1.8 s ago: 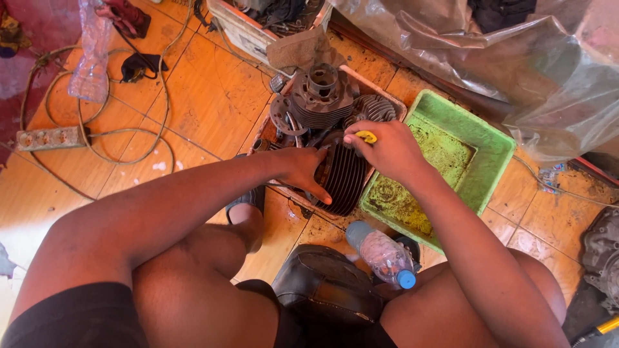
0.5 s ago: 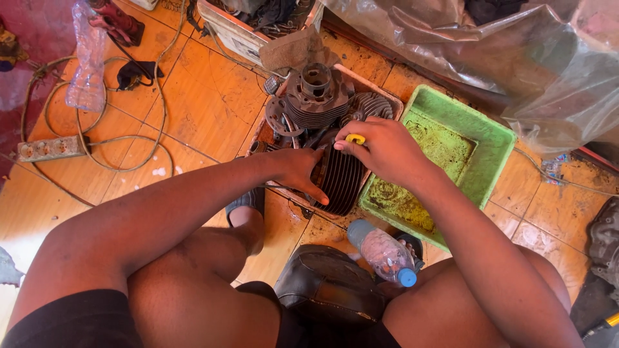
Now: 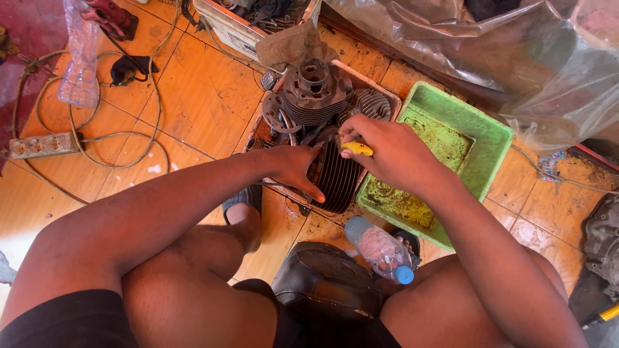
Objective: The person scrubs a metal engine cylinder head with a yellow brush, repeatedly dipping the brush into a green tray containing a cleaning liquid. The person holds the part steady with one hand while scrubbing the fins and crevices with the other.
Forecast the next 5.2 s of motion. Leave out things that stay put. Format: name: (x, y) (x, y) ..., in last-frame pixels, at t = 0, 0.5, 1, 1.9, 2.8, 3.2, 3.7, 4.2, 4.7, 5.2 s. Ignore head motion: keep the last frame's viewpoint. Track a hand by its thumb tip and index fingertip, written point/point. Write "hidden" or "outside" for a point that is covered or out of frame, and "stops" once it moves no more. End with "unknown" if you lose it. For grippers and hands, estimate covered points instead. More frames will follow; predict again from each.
yellow scrub brush: (355, 148) (351, 149) (343, 143) (346, 131) (359, 105) (346, 108) (306, 112) (301, 115) (312, 123) (308, 99)
right hand: (349, 152)/(347, 136) (347, 153)/(346, 142) (340, 145)/(339, 136) (334, 136)/(344, 126) (350, 108)/(358, 102) (338, 114)/(352, 108) (307, 113)/(311, 110) (298, 121)/(304, 117) (314, 133)/(318, 128) (305, 107)/(315, 108)

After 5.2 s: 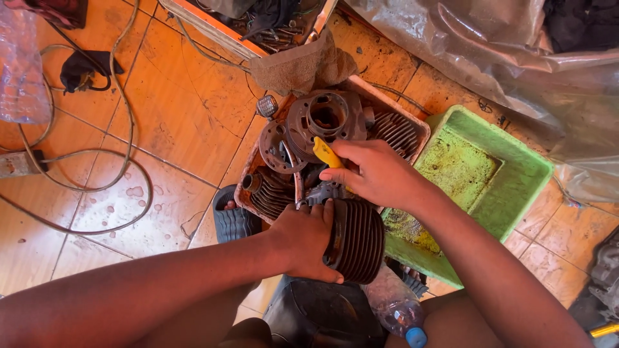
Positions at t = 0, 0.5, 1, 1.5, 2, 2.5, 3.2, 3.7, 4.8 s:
yellow scrub brush: (329, 157) (396, 199) (450, 311) outside (477, 319) (444, 246) (389, 261) (399, 250) (390, 251)
dark finned engine cylinder: (354, 240) (344, 246) (357, 253) (365, 229) (362, 229) (354, 207) (350, 209) (353, 212) (354, 220)
left hand: (345, 280)/(330, 201) (330, 294)/(320, 204) (359, 313)/(351, 233) (365, 286)/(336, 199) (362, 280)/(339, 186) (359, 234)/(320, 181) (357, 243)/(322, 183) (360, 247)/(326, 185) (357, 246)/(351, 178)
right hand: (325, 173)/(337, 167) (394, 208)/(388, 192) (454, 327)/(430, 295) outside (484, 326)/(456, 305) (449, 250)/(432, 231) (379, 309)/(381, 276) (403, 285)/(381, 257) (396, 283)/(378, 256)

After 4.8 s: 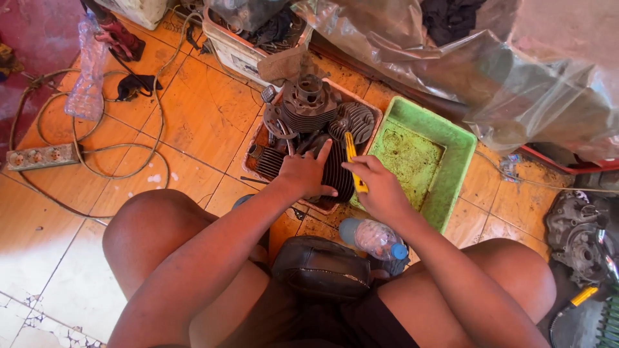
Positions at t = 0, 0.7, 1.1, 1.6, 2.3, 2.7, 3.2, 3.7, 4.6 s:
yellow scrub brush: (353, 160) (353, 144) (359, 139) (359, 155) (357, 149) (362, 162) (358, 165) (352, 178) (351, 162)
left hand: (337, 192)/(327, 140) (334, 192)/(327, 139) (333, 193)/(327, 141) (329, 194)/(324, 139) (326, 196)/(324, 138) (329, 195)/(327, 137) (328, 196)/(323, 139) (325, 196)/(321, 139) (330, 201)/(316, 154)
right hand: (362, 188)/(346, 165) (357, 155)/(342, 143) (365, 148)/(348, 137) (375, 185)/(351, 163) (372, 179)/(352, 160) (387, 198)/(354, 172) (391, 200)/(353, 181) (383, 215)/(348, 197) (386, 195)/(346, 175)

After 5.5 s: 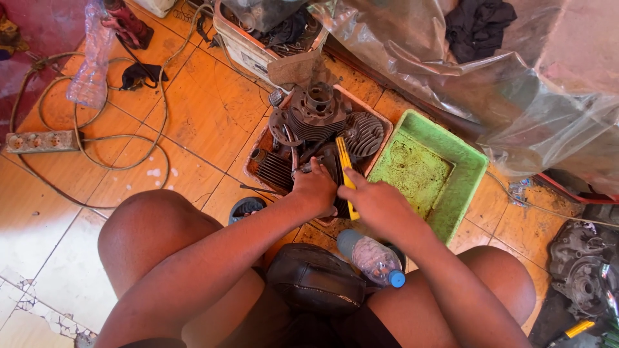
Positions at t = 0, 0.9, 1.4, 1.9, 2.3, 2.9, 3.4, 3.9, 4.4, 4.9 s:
yellow scrub brush: (346, 174) (363, 186) (361, 181) (360, 178) (355, 174) (359, 160) (374, 150) (377, 150) (370, 152) (383, 145)
right hand: (372, 207)/(336, 190) (392, 217)/(365, 203) (368, 205)/(353, 183) (356, 196)/(352, 173) (344, 183)/(344, 167) (350, 166)/(348, 154) (359, 150)/(358, 149) (367, 146)/(361, 147) (358, 148)/(353, 148) (372, 138)/(371, 144)

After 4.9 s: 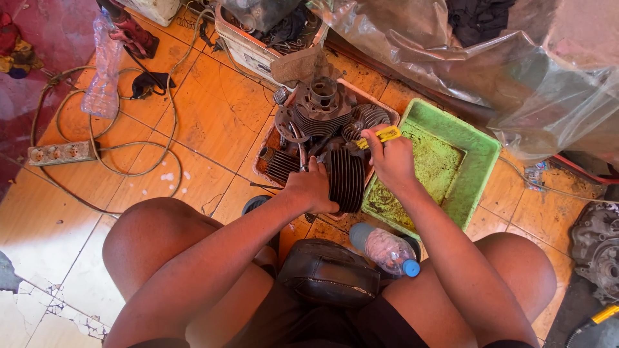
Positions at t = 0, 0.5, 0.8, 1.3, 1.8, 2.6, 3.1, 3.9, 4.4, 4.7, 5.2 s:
yellow scrub brush: (378, 136) (377, 136) (389, 133) (390, 126) (391, 127) (374, 142) (377, 143) (363, 162) (364, 198) (426, 178) (376, 188)
dark finned engine cylinder: (342, 180) (343, 181) (343, 181) (344, 181) (343, 181) (340, 180) (336, 179) (323, 183) stops
left hand: (338, 208)/(319, 166) (338, 208)/(319, 166) (338, 209)/(320, 167) (337, 208)/(320, 166) (336, 209)/(320, 166) (332, 209)/(315, 164) (327, 208)/(312, 164) (317, 209)/(304, 167) (315, 208)/(308, 166) stops
right hand: (366, 130)/(367, 136) (365, 132)/(361, 136) (379, 125)/(373, 130) (378, 118)/(374, 124) (376, 120)/(376, 129) (369, 136)/(366, 149) (371, 138)/(365, 144) (359, 154)/(354, 149) (358, 200)/(355, 182) (418, 174)/(409, 158) (366, 196)/(371, 170)

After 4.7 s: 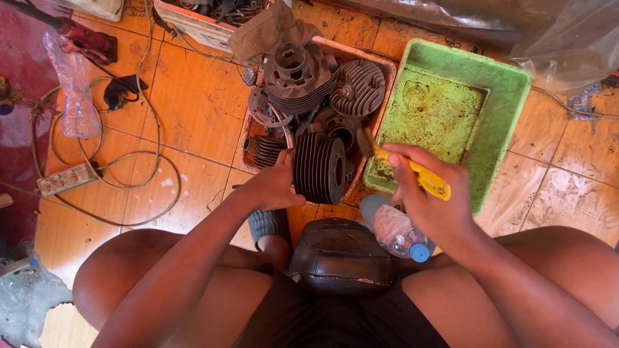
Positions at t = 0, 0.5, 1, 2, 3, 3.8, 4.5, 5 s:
yellow scrub brush: (404, 165) (352, 182) (350, 185) (343, 193) (388, 139) (337, 211) (334, 194) (336, 249)
left hand: (306, 199)/(294, 150) (304, 198)/(293, 152) (303, 195)/(293, 151) (309, 192)/(289, 153) (305, 196)/(287, 151) (312, 187)/(305, 170) (311, 184)/(299, 169) (306, 189)/(305, 161)
right hand: (393, 161)/(380, 143) (342, 192)/(341, 163) (339, 198)/(344, 164) (337, 201)/(329, 174) (371, 130)/(378, 142) (339, 244)/(329, 217) (332, 227)/(326, 203) (335, 286)/(330, 262)

